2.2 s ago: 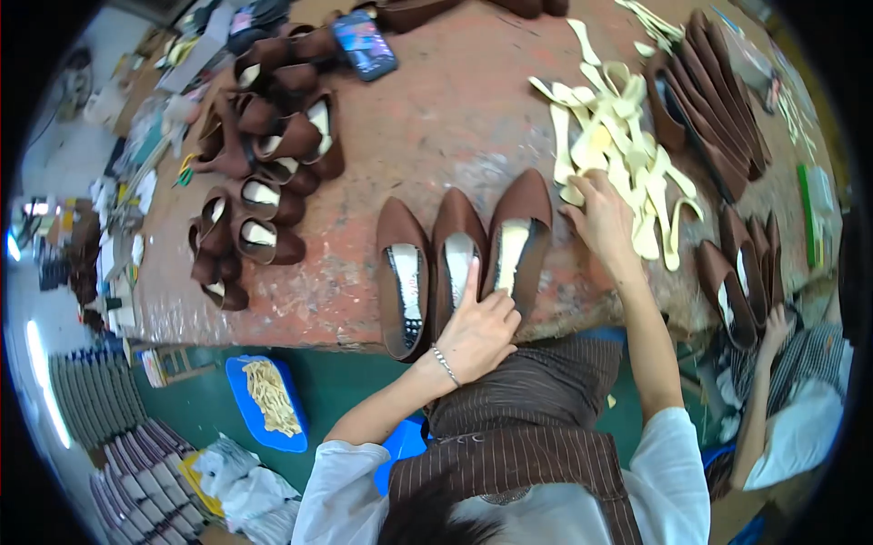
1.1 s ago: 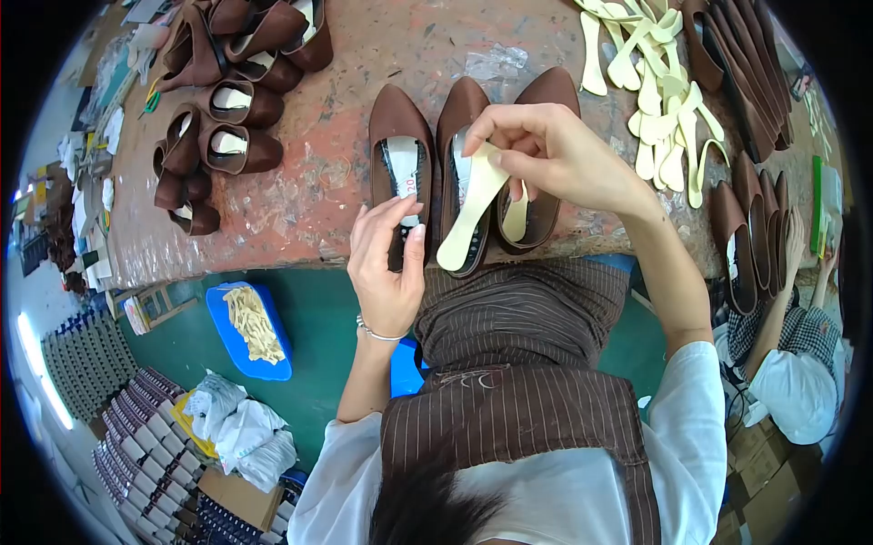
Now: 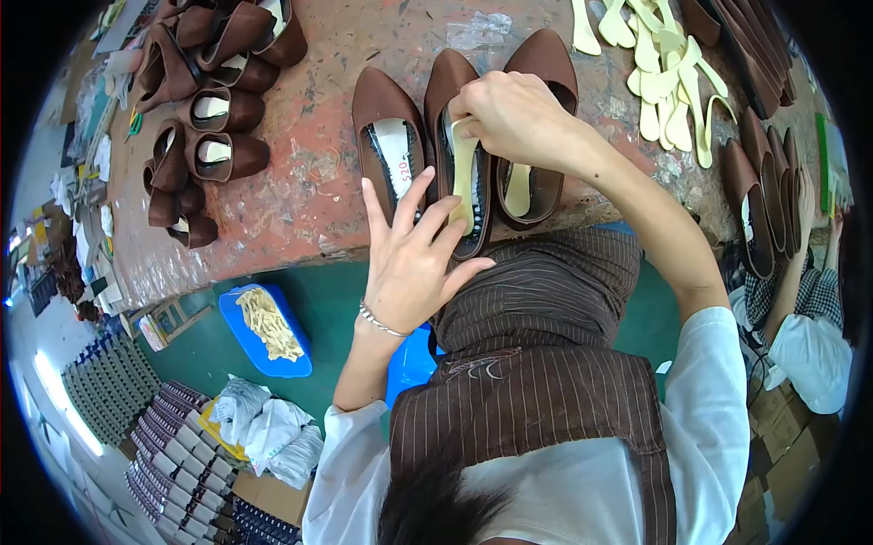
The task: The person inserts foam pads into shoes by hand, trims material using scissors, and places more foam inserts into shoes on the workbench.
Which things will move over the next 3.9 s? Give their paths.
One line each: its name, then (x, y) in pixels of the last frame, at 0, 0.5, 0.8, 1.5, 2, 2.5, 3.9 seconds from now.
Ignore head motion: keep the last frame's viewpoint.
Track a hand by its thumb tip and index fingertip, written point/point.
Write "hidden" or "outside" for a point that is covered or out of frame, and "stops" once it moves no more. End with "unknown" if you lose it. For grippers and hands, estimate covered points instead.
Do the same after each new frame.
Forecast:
pale yellow foam pad: hidden hidden hidden hidden hidden (678, 91) (382, 203)
left hand: (483, 261)/(460, 226) (502, 270)/(467, 233) (501, 270)/(467, 238) (503, 262)/(473, 233) (498, 207)/(482, 182) (468, 218)/(462, 206) (372, 262)/(377, 266)
right hand: (473, 123)/(471, 120) (470, 127)/(474, 124) (472, 134)/(474, 126) (538, 70)/(532, 56) (672, 100)/(676, 101) (667, 65)/(664, 64) (385, 171)/(393, 164)

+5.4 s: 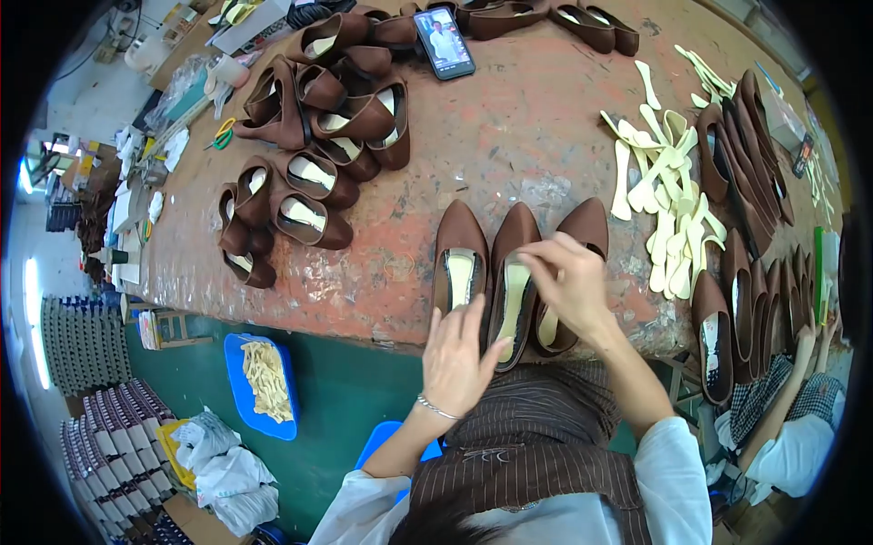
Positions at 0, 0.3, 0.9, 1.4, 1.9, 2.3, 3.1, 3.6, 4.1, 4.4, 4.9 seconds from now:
three brown pointed shoes: (513, 279) (513, 279) (507, 278) (259, 144) (276, 123) stops
three brown pointed shoes: (731, 320) (731, 320) (731, 320) (731, 320) (740, 321) (685, 256) (529, 276) stops
pale yellow foam pad: (511, 305) (511, 305) (502, 273) hidden hidden hidden hidden hidden hidden hidden hidden
pale yellow foam pad: hidden hidden hidden hidden hidden hidden hidden (648, 191) (688, 216) (653, 318) (614, 322)
left hand: (506, 339)/(479, 302) (541, 316)/(521, 296) (519, 303)/(504, 295) (241, 180)/(241, 188) (258, 159)/(256, 163) (343, 169)/(334, 157) (444, 298)/(422, 258) (556, 349)/(560, 321) (571, 372)/(582, 354) (607, 368)/(601, 304) (593, 365)/(585, 365)
right hand: (524, 258)/(527, 252) (685, 286)/(688, 279) (726, 354)/(751, 332) (727, 369)/(745, 354) (749, 365)/(762, 359) (716, 305)/(733, 294) (635, 269)/(632, 267) (633, 207)/(636, 197) (726, 214)/(716, 198) (669, 306)/(648, 293) (615, 278)/(613, 275)

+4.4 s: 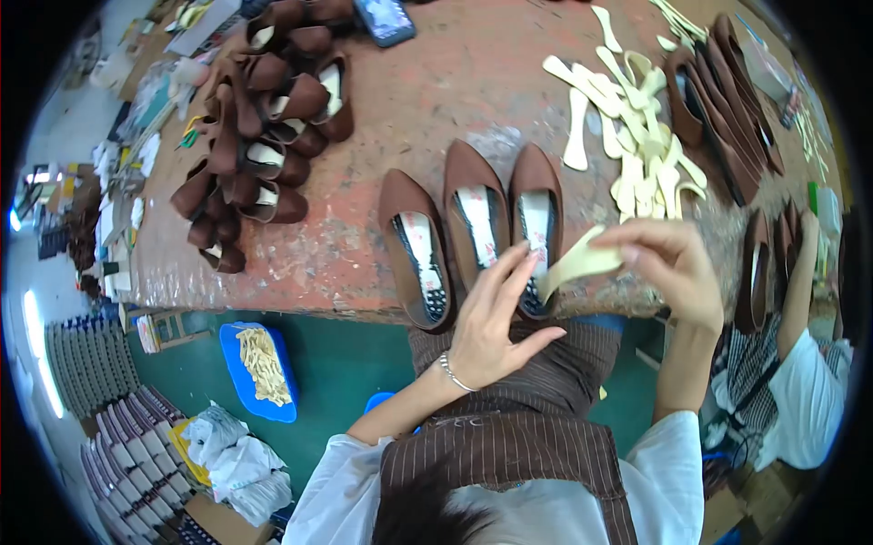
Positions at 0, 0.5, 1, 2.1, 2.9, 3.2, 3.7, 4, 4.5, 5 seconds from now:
pale yellow foam pad: (576, 263) (544, 270) (538, 259) (540, 262) (536, 241) (530, 258) stops
pale yellow foam pad: (576, 129) (576, 129) (576, 129) (576, 129) (576, 129) (566, 127) (522, 258) (484, 250) stops
left hand: (558, 326)/(538, 253) (547, 323)/(543, 324) (516, 320)/(507, 323) (539, 330)/(529, 303) (548, 331)/(537, 298) (529, 340)/(523, 318) (445, 288)/(442, 276) (442, 292)/(442, 279) (495, 314)/(483, 292) (508, 321)/(488, 297)
right hand: (623, 253)/(595, 238) (563, 226)/(561, 222) (547, 215)/(548, 212) (545, 218)/(545, 212) (569, 150)/(591, 151) (572, 155)/(584, 148) (505, 215)/(507, 207) (474, 218)/(476, 210) (481, 214)/(479, 206) (478, 212)/(481, 204)

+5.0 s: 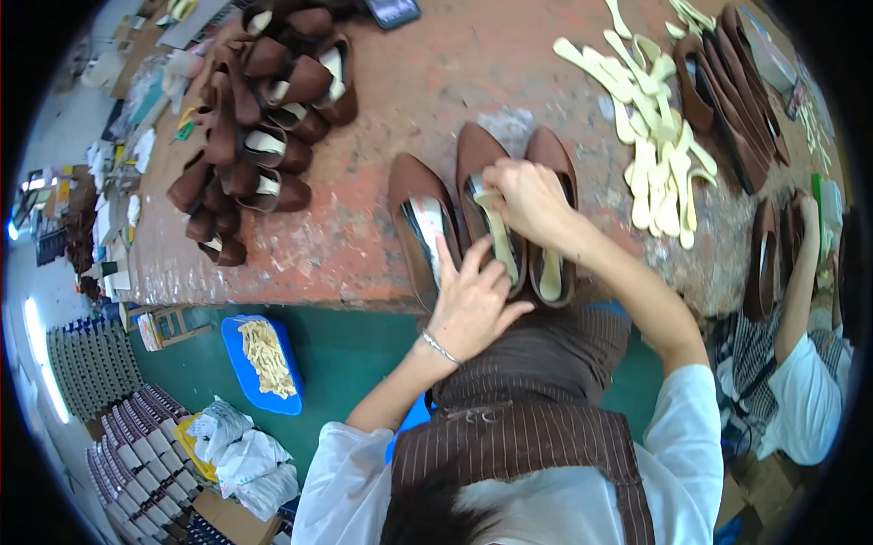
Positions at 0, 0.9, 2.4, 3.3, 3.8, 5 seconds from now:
pale yellow foam pad: (498, 238) (499, 229) (490, 218) stops
pale yellow foam pad: hidden (650, 171) (500, 259) (441, 258) (437, 267) (433, 254)
left hand: (525, 309)/(504, 285) (525, 309)/(511, 284) (500, 317)/(496, 311) (412, 329)/(413, 326) (455, 327)/(446, 309) (460, 327)/(449, 306)
right hand: (493, 197)/(495, 188) (645, 182)/(647, 175) (507, 260)/(497, 219) (440, 259)/(437, 250) (444, 261)/(445, 247) (431, 224)/(424, 209)

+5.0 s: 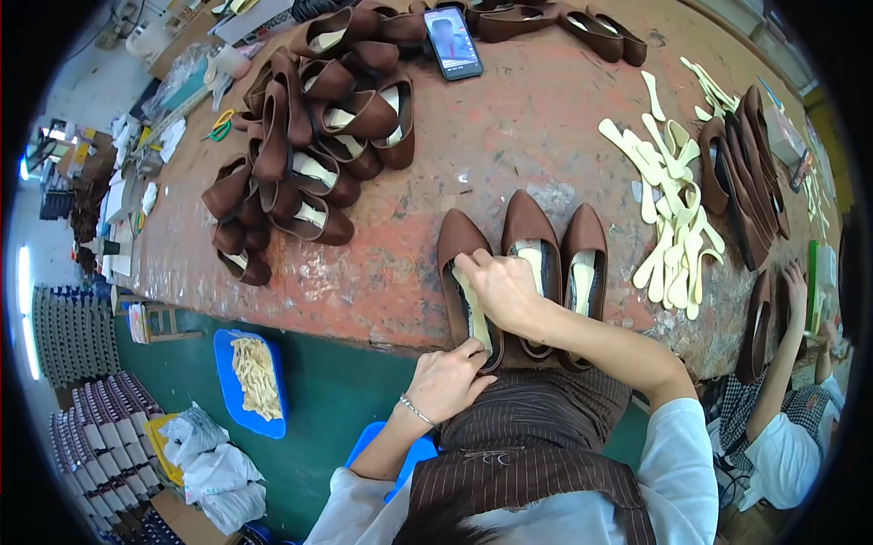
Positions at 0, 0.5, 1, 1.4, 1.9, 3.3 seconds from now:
three brown pointed shoes: (529, 279) (529, 279) (529, 279) (523, 286) (516, 289) (312, 78)
pale yellow foam pad: (581, 293) (581, 293) (581, 293) (565, 323) (553, 334) hidden
pale yellow foam pad: (533, 275) (533, 275) (533, 275) (525, 287) (515, 293) hidden
pale yellow foam pad: (475, 311) (477, 311) (475, 288) (476, 295) (463, 293) hidden
left hand: (492, 380)/(483, 361) (494, 381)/(483, 362) (554, 326)/(521, 295) (540, 341)/(525, 339) (516, 355)/(497, 347) (324, 116)/(294, 97)
right hand: (476, 282)/(472, 267) (484, 298)/(484, 288) (624, 265)/(622, 251) (623, 300)/(622, 286) (612, 297)/(611, 284) (628, 315)/(634, 305)

